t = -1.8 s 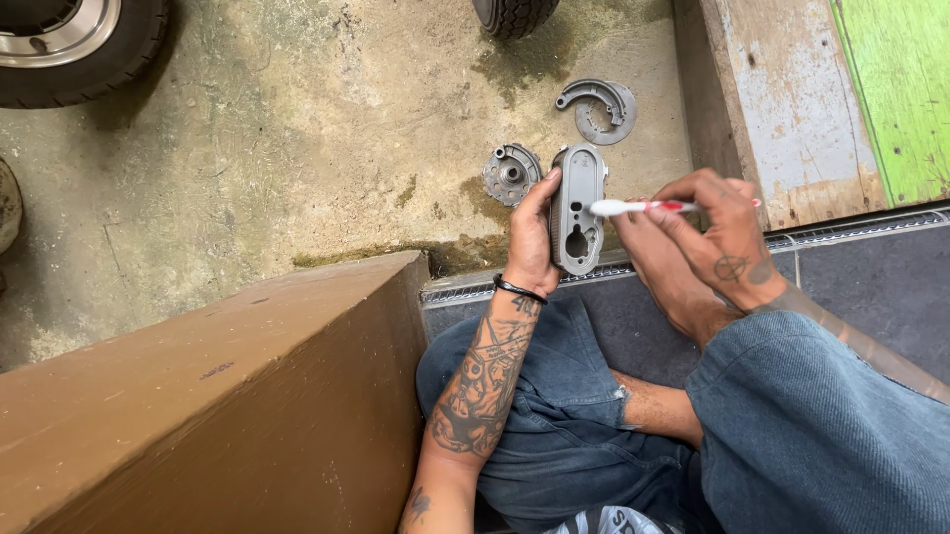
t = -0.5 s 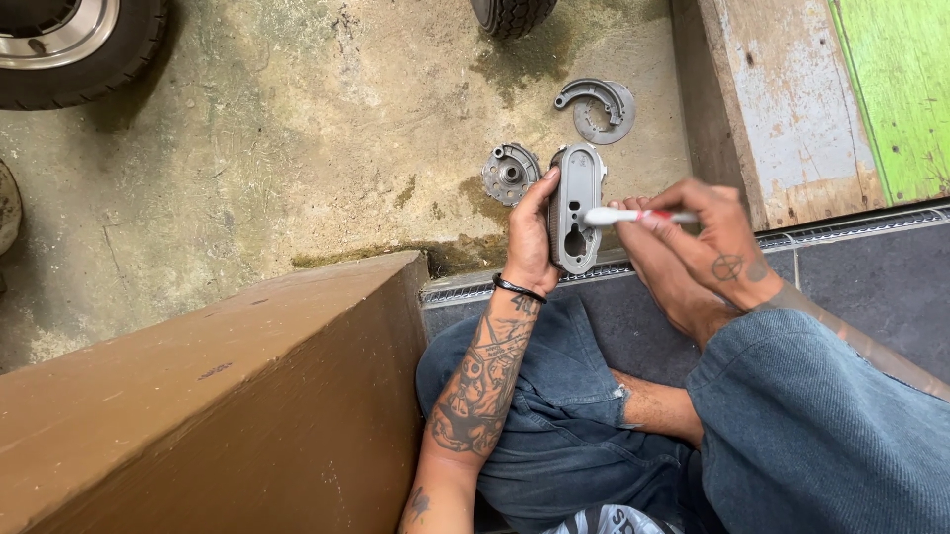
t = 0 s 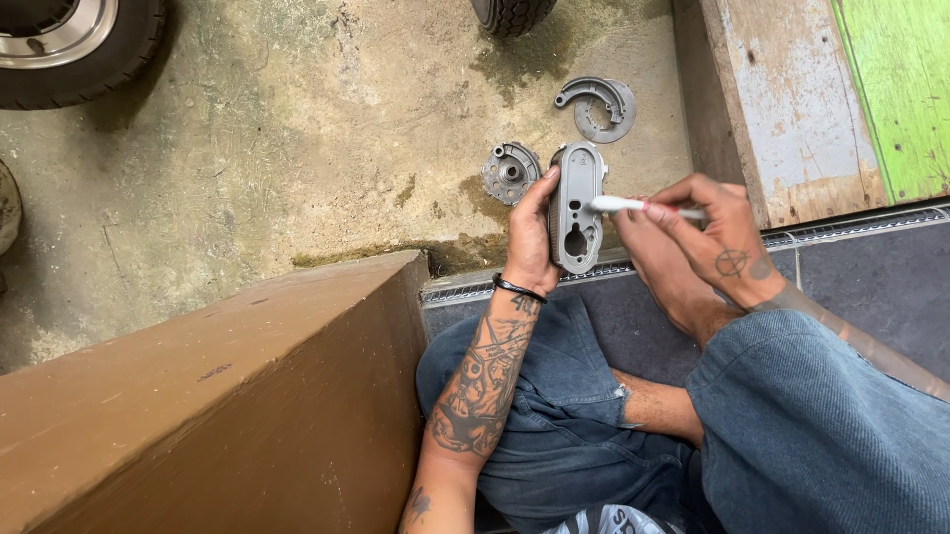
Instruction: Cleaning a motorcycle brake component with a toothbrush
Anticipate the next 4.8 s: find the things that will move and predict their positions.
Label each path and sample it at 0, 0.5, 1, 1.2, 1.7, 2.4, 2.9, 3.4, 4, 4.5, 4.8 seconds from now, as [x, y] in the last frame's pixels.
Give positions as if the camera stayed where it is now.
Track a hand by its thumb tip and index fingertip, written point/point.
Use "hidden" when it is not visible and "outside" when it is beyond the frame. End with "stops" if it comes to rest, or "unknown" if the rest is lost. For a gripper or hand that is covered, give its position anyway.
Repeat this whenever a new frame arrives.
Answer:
white and red toothbrush: [653, 209] [652, 207] [648, 224] [635, 248] [651, 206] [634, 244] [643, 222] [638, 235] [638, 245] [648, 226] [642, 231]
right hand: [645, 211]/[650, 204] [645, 211]/[646, 203] [636, 224]/[636, 221] [624, 250]/[625, 245] [643, 215]/[649, 201] [619, 254]/[625, 242] [633, 229]/[636, 220] [622, 245]/[626, 235] [618, 258]/[620, 244] [625, 236]/[632, 221] [621, 244]/[627, 229]

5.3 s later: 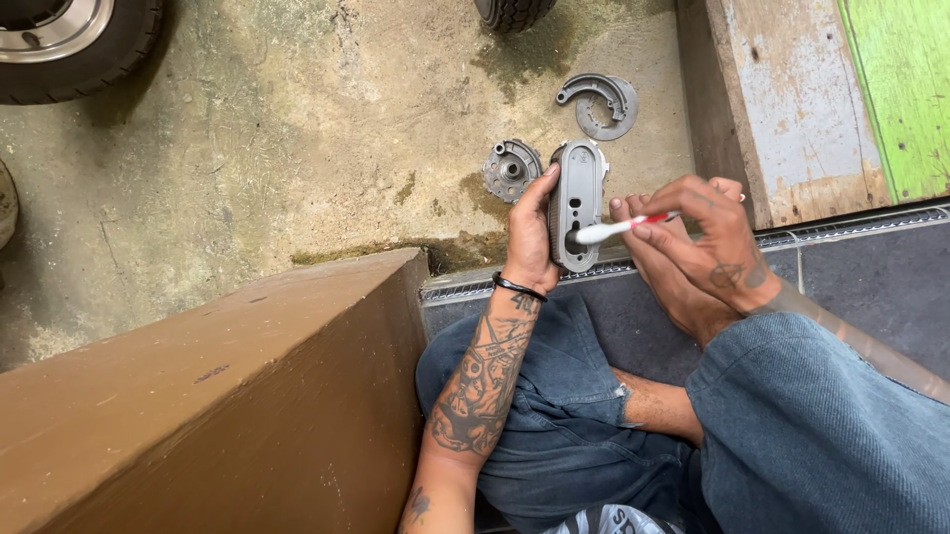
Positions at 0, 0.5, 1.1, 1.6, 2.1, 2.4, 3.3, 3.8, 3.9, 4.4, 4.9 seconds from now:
white and red toothbrush: [655, 218] [654, 208] [652, 209] [635, 231] [634, 227] [627, 230] [628, 232] [629, 228] [629, 227] [629, 230] [635, 212]
right hand: [634, 229]/[640, 216] [634, 218]/[640, 204] [630, 219]/[635, 204] [614, 246]/[618, 230] [612, 241]/[618, 226] [603, 246]/[609, 229] [606, 237]/[611, 226] [603, 240]/[608, 228] [605, 238]/[609, 227] [606, 242]/[609, 229] [612, 221]/[614, 207]

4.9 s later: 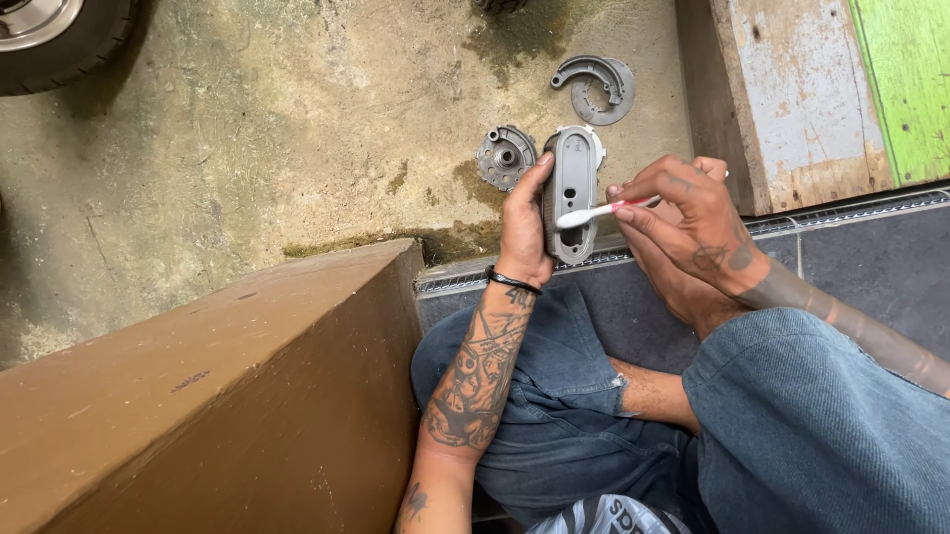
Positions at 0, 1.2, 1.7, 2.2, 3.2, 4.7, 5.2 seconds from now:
white and red toothbrush: [637, 202] [645, 204] [634, 227] [642, 208] [629, 228] [632, 223] [645, 196]
right hand: [613, 211]/[614, 197] [622, 216]/[628, 200] [613, 246]/[617, 229] [620, 219]/[627, 203] [611, 245]/[614, 229] [613, 239]/[614, 223] [627, 206]/[632, 192]

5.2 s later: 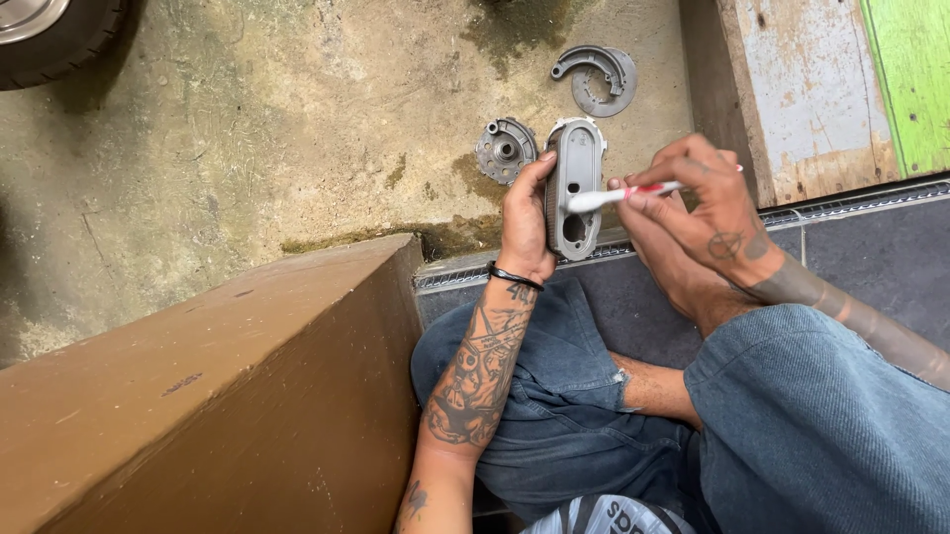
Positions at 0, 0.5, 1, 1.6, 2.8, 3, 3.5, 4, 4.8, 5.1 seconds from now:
white and red toothbrush: [647, 190] [642, 196] [657, 176] [656, 161] [674, 130] [650, 166] [666, 140] [637, 187] [651, 169] [637, 196]
right hand: [629, 200]/[634, 185] [621, 213]/[627, 193] [631, 197]/[643, 175] [630, 179]/[641, 156] [643, 142]/[658, 122] [621, 184]/[633, 157] [635, 153]/[650, 135] [613, 203]/[619, 179] [628, 183]/[638, 163] [614, 214]/[619, 191]

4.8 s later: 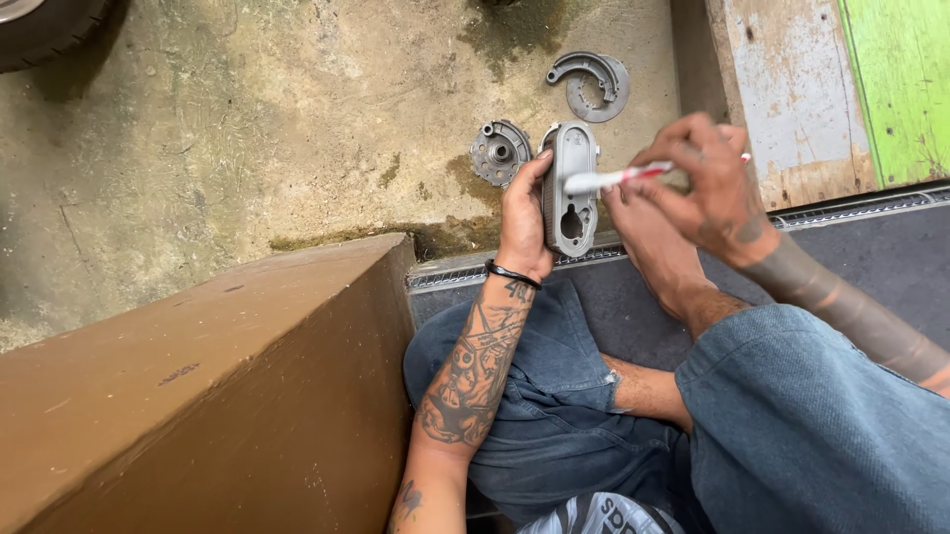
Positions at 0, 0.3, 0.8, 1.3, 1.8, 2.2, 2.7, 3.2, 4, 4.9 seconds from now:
gray oval metal housing with holes: [570, 188] [567, 190] [566, 187] [572, 187] [564, 190] [567, 189] [580, 193] [586, 219] [593, 227] [636, 241]
white and red toothbrush: [650, 171] [636, 197] [666, 151] [655, 183] [669, 173] [669, 163] [709, 162] [674, 239] [760, 257] [783, 241]
left hand: [544, 160]/[562, 161] [539, 153]/[557, 156] [542, 156]/[557, 157] [548, 155]/[567, 156] [540, 154]/[559, 159] [543, 155]/[556, 148] [557, 156]/[568, 159] [560, 180]/[600, 182] [565, 187]/[615, 188] [611, 201]/[664, 212]
right hand: [628, 184]/[637, 165] [613, 214]/[618, 192] [646, 160]/[655, 143] [633, 198]/[639, 180] [645, 191]/[648, 172] [652, 171]/[655, 161] [694, 171]/[703, 155] [653, 261]/[657, 236] [756, 279]/[726, 248] [785, 253]/[778, 232]

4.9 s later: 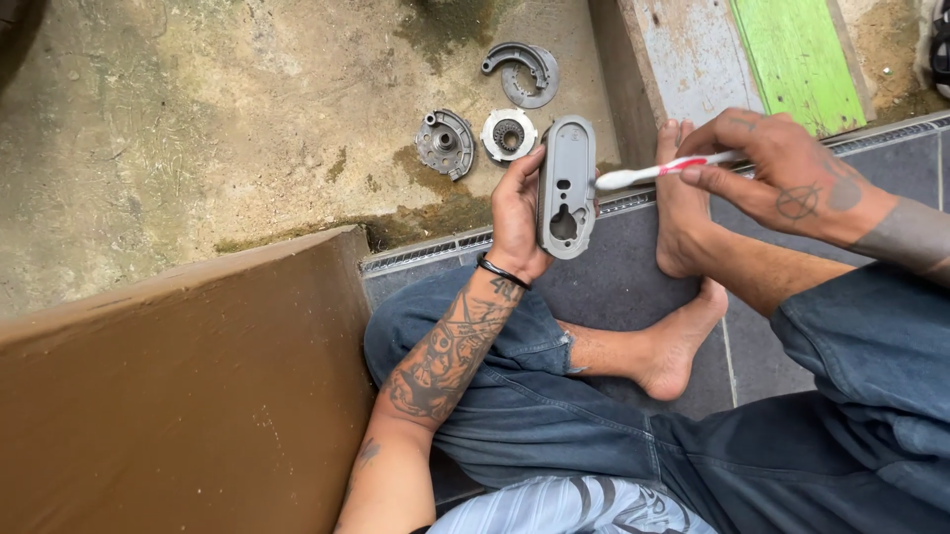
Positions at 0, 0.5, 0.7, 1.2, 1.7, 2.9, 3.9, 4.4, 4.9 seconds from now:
white and red toothbrush: [686, 165] [660, 163] [639, 191] [630, 182] [654, 146] [657, 168] [648, 174] [657, 164] [673, 135]
left hand: [539, 151]/[586, 157] [541, 148]/[586, 144] stops
right hand: [688, 174]/[681, 159] [671, 168]/[660, 163] [652, 199]/[632, 191] [639, 190]/[623, 181] [652, 154]/[649, 136] [659, 178]/[644, 159] [653, 183]/[637, 169] [660, 176]/[648, 155] [671, 144]/[668, 129]

